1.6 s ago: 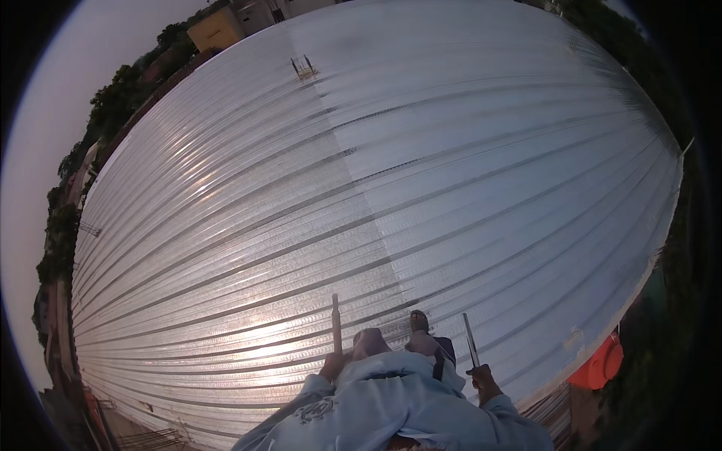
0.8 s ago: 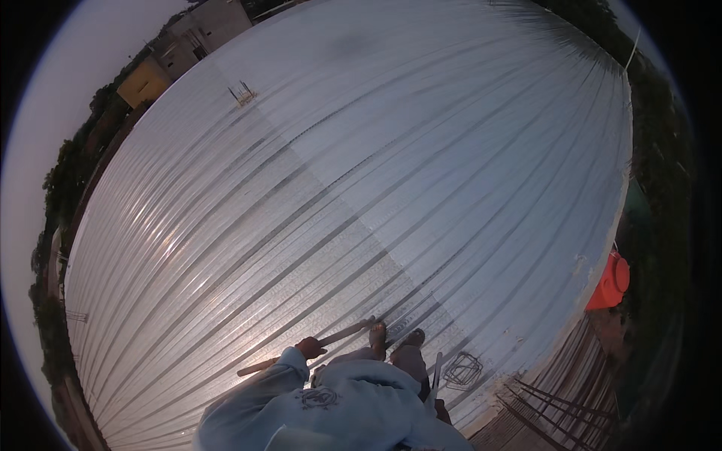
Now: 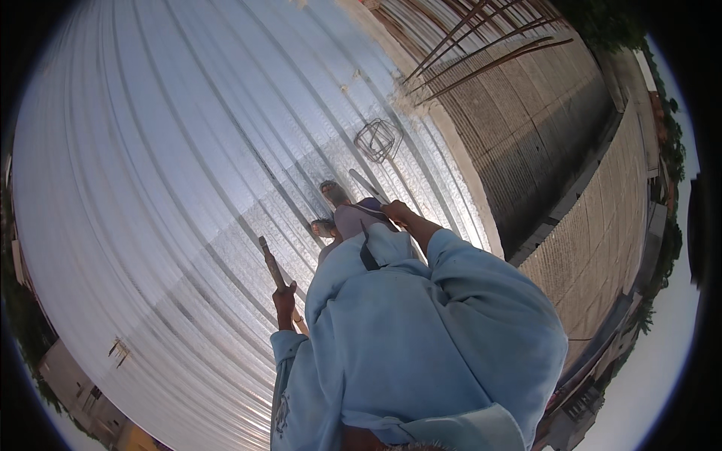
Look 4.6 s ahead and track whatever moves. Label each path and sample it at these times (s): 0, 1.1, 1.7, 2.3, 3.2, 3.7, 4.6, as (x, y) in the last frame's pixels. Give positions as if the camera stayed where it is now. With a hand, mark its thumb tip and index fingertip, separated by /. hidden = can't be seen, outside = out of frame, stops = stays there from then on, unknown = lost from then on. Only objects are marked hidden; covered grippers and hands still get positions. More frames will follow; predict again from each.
rusty rebar bending bar: (281, 286) (398, 326) (401, 324) (449, 344) (478, 350) (504, 365) (504, 364)
rebar bender with chrome pipe handle: (372, 192) (232, 270) (279, 350) (357, 385) (445, 425) (480, 425) (521, 409)
left hand: (294, 282)/(292, 293) (380, 313)/(387, 309) (381, 299)/(384, 298) (435, 339)/(433, 333) (465, 351)/(464, 344) (495, 364)/(493, 359) (495, 367)/(492, 364)
right hand: (378, 206)/(387, 215) (245, 263)/(242, 257) (285, 344)/(278, 339) (352, 381)/(342, 380) (443, 420)/(439, 422) (478, 420)/(475, 424) (518, 405)/(515, 408)

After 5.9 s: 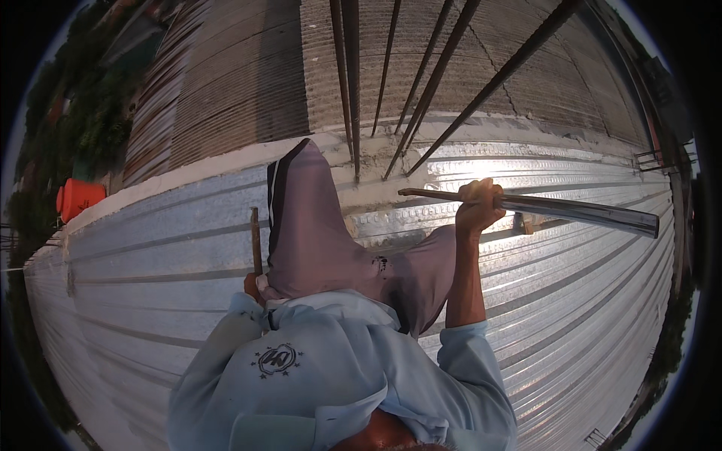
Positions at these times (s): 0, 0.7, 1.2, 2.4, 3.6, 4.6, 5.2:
rusty rebar bending bar: (257, 254) (264, 240) (274, 221) hidden hidden hidden hidden
rebar bender with chrome pipe handle: (525, 204) (497, 198) (444, 287) (388, 237) (383, 234) (380, 213) (381, 213)
left hand: (271, 283)/(263, 286) (280, 216)/(277, 222) (414, 208)/(416, 217) (393, 184)/(391, 189) (387, 190)/(388, 196) (384, 179)/(384, 181) (374, 177)/(381, 183)
right hand: (486, 182)/(484, 196) (459, 177)/(458, 190) (419, 242)/(423, 239) (387, 297)/(392, 297) (375, 281)/(379, 285) (374, 265)/(390, 258) (386, 269)/(396, 261)

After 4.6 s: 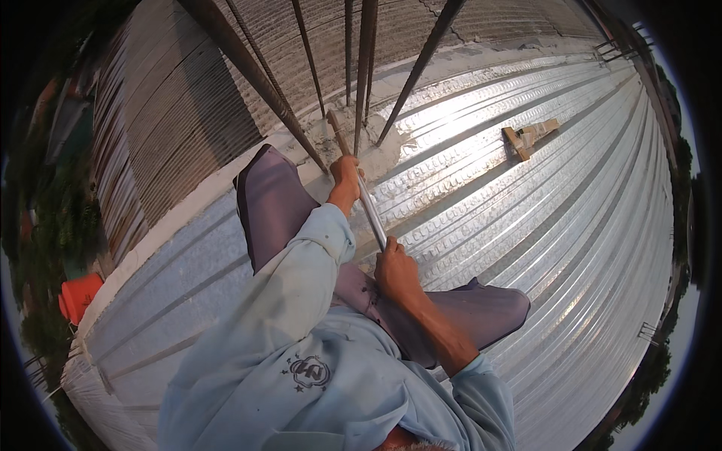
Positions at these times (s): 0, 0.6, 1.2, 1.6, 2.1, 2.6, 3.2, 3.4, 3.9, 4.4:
rebar bender with chrome pipe handle: (364, 197) (366, 195) (366, 195) (366, 196) (373, 194) (360, 186) (366, 173) (368, 178) (368, 178) (363, 163)
left hand: (355, 157)/(355, 159) (343, 159)/(353, 162) (345, 158)/(352, 162) (344, 158)/(353, 164) (350, 174)/(356, 171) outside outside outside outside outside
right hand: (380, 258)/(393, 243) (393, 253)/(401, 241) (388, 248)/(398, 238) (385, 253)/(394, 250) (398, 250)/(401, 251) (392, 250)/(393, 249) (398, 233)/(404, 233) (405, 238)/(411, 224) (400, 234)/(411, 229) (390, 210)/(405, 197)

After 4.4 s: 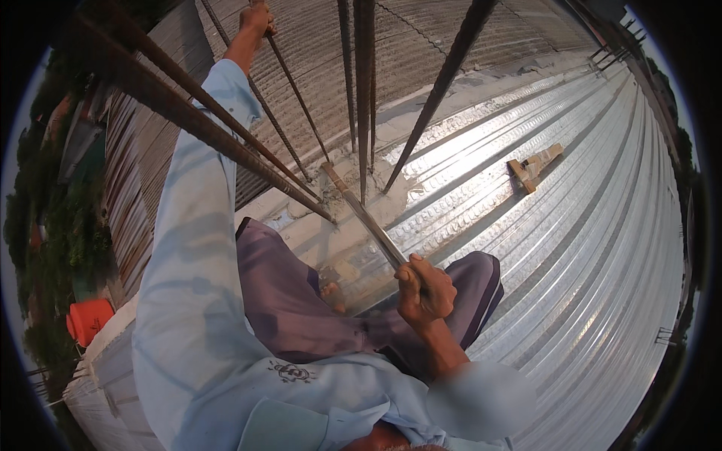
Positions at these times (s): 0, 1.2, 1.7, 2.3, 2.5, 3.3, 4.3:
rebar bender with chrome pipe handle: (369, 223) (369, 231) (360, 238) (386, 259) (401, 277) (368, 230) (361, 215)
left hand: outside/(271, 9) (273, 35)/(271, 38) (274, 38)/(266, 33) (284, 34)/(272, 30) (286, 33)/(274, 30) (289, 28)/(282, 25) (295, 24)/(289, 22)
right hand: (397, 269)/(410, 257) (398, 273)/(415, 258) (380, 311)/(385, 308) (429, 341)/(435, 338) (453, 372)/(458, 367) (418, 317)/(423, 319) (415, 270)/(420, 251)

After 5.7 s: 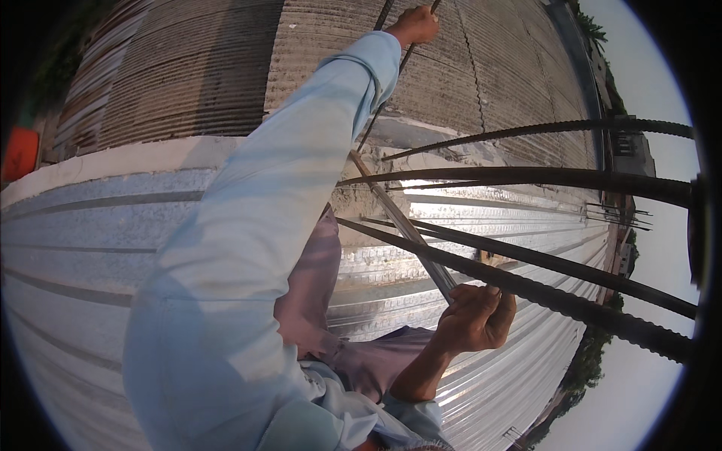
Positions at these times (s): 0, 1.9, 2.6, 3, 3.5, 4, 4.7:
rusty rebar bending bar: hidden (224, 279) (214, 272) (210, 313) (388, 426) (469, 421) (566, 385)
rebar bender with chrome pipe handle: (406, 229) (399, 289) (447, 321) (419, 325) (413, 300) (421, 318) (421, 318)
left hand: (440, 19)/(432, 12) (178, 187)/(180, 180) (217, 277)/(212, 277) (208, 286)/(197, 295) (341, 379)/(301, 373) (487, 382)/(458, 368) (631, 330)/(616, 329)
right hand: (497, 289)/(495, 275) (407, 368)/(410, 365) (482, 377)/(485, 374) (393, 393)/(397, 392) (355, 367)/(355, 365) (427, 367)/(429, 365) (439, 387)/(434, 390)

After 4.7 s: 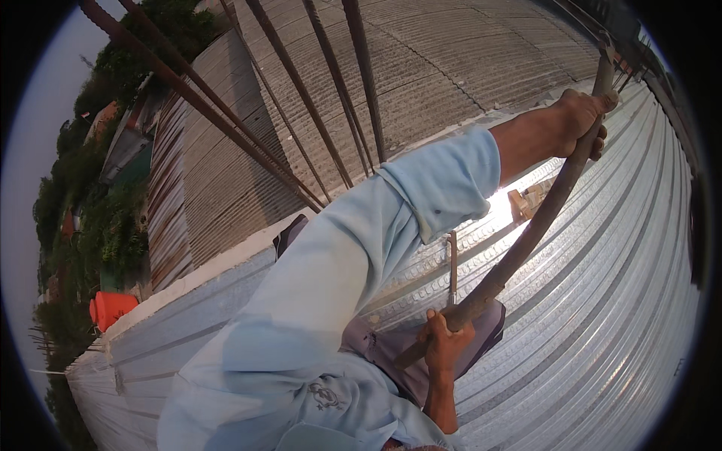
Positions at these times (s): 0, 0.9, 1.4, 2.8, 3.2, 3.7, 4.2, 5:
rusty rebar bending bar: (541, 220) (465, 242) (444, 235) (436, 240) (437, 240) (443, 249) (442, 238) (444, 224)
thick ribbed rebar rod: hidden (332, 17) (332, 17) (319, 22) (331, 22) (350, 26) (328, 12) (309, 13)
left hand: (610, 99)/(602, 122) outside/(286, 24) outside/(278, 3) outside/(298, 6) outside/(303, 2) outside outside outside
right hand: (432, 310)/(436, 318) (479, 325)/(483, 323) (466, 298)/(469, 299) (450, 304)/(454, 309) (471, 303)/(471, 307) (470, 302)/(469, 305) (468, 302)/(471, 308) (471, 288)/(471, 294)

